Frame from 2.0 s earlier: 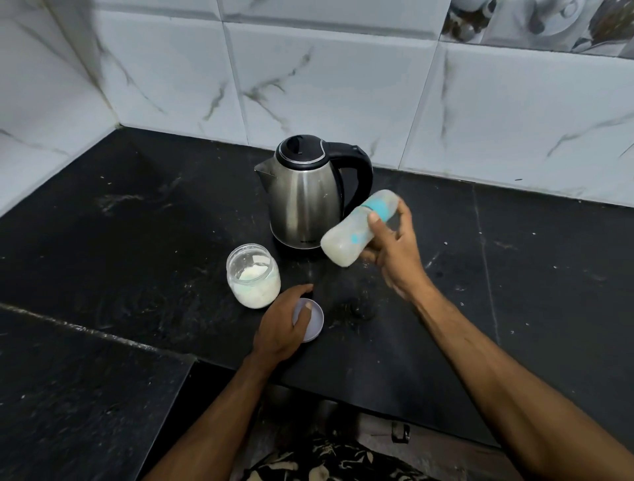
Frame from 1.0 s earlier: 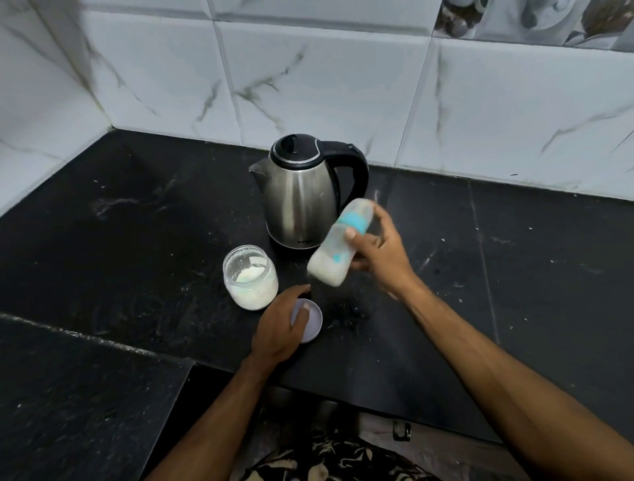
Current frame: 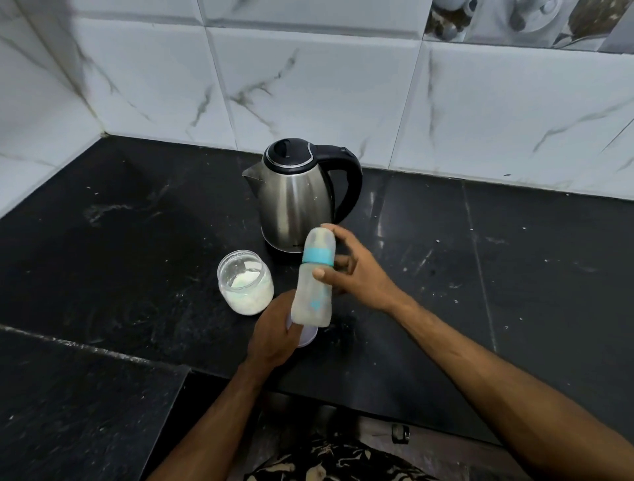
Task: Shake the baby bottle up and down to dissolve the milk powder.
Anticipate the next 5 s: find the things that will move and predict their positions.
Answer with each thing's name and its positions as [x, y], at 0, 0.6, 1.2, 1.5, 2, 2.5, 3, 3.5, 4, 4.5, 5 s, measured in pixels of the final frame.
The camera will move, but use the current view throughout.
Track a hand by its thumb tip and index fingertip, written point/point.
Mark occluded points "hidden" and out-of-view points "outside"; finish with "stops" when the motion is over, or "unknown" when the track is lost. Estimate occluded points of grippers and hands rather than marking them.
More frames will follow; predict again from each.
baby bottle with turquoise collar: [315, 278] [352, 221] [320, 279] [327, 267] [326, 264] [353, 224] [329, 264] [325, 271] [358, 222] [333, 251] [339, 247]
right hand: [315, 268]/[323, 227] [358, 212]/[374, 196] [320, 273]/[322, 230] [329, 256]/[342, 220] [326, 256]/[338, 216] [357, 217]/[376, 196] [331, 252]/[344, 219] [326, 264]/[334, 223] [360, 216]/[378, 198] [336, 255]/[345, 205] [343, 247]/[354, 200]

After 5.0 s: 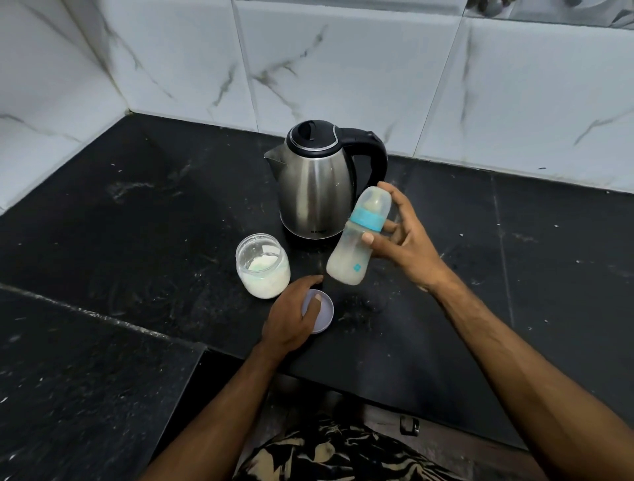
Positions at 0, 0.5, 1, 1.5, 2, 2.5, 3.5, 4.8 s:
baby bottle with turquoise collar: [360, 236] [356, 243] [377, 211] [344, 247] [349, 243] [374, 208] [354, 238] [363, 221]
right hand: [364, 236]/[378, 187] [366, 235]/[375, 200] [387, 203]/[399, 183] [350, 237]/[361, 201] [352, 236]/[364, 198] [379, 201]/[395, 179] [357, 231]/[372, 195] [372, 212]/[388, 187]

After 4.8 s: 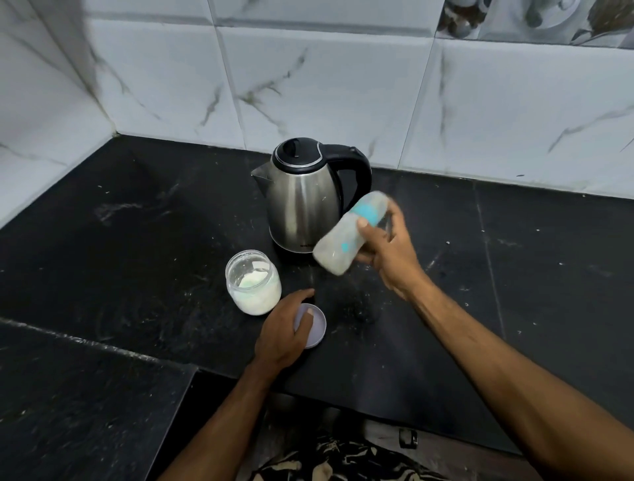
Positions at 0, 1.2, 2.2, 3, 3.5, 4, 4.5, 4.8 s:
baby bottle with turquoise collar: [351, 233] [322, 278] [337, 258] [328, 281] [345, 247] [362, 227] [333, 277] [340, 270]
right hand: [358, 224]/[373, 199] [325, 272]/[328, 229] [344, 247]/[354, 215] [332, 272]/[337, 230] [351, 235]/[360, 202] [370, 219]/[381, 196] [337, 269]/[341, 228] [347, 257]/[354, 222]

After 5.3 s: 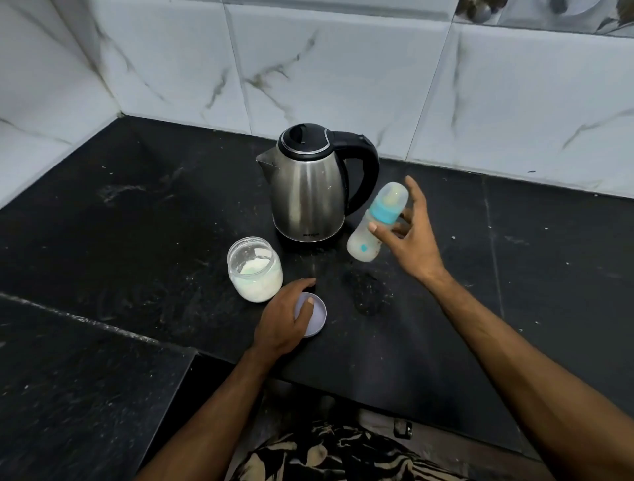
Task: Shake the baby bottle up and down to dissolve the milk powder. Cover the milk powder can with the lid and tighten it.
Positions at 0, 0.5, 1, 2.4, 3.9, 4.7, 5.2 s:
baby bottle with turquoise collar: [377, 222] [369, 231] [366, 230] [356, 226] stops
round lavender lid: [311, 314] [311, 314] [311, 314] [308, 297] [245, 255] stops
left hand: [309, 298]/[313, 281] [309, 300]/[312, 282] [309, 300]/[312, 282] [311, 290]/[307, 277] [275, 282]/[234, 241] stops
right hand: [371, 227]/[405, 183] [361, 243]/[383, 194] [359, 243]/[378, 197] [307, 323]/[322, 273] [248, 283]/[238, 234] [248, 279]/[230, 224] [242, 284]/[235, 225]

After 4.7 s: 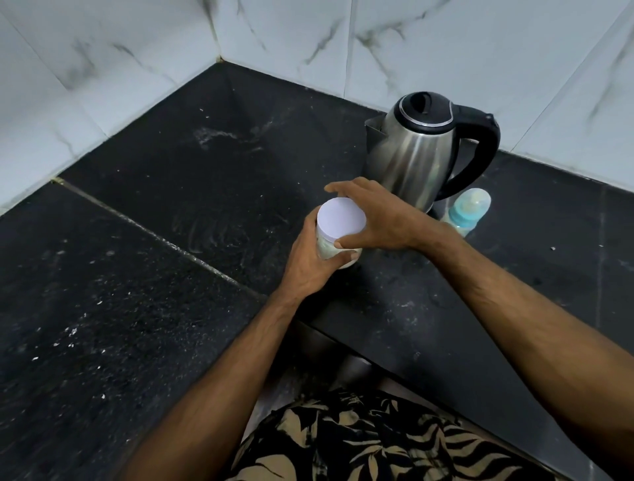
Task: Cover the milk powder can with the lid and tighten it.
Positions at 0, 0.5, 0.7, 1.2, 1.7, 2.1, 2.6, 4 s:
right hand: [337, 244]/[328, 186] [331, 247]/[332, 188] [334, 247]/[331, 188] [327, 231]/[335, 187] [346, 250]/[323, 203] [340, 243]/[321, 200] [341, 248]/[326, 199] [332, 248]/[328, 197]

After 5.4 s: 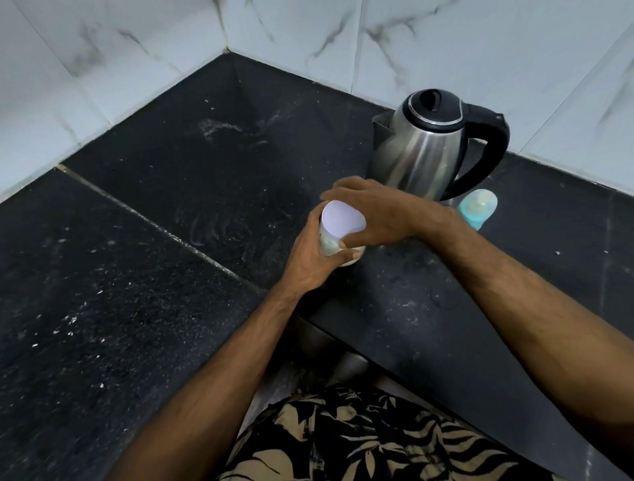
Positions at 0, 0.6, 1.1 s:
right hand: [339, 243]/[323, 197] [334, 240]/[334, 190] [333, 240]/[328, 195]

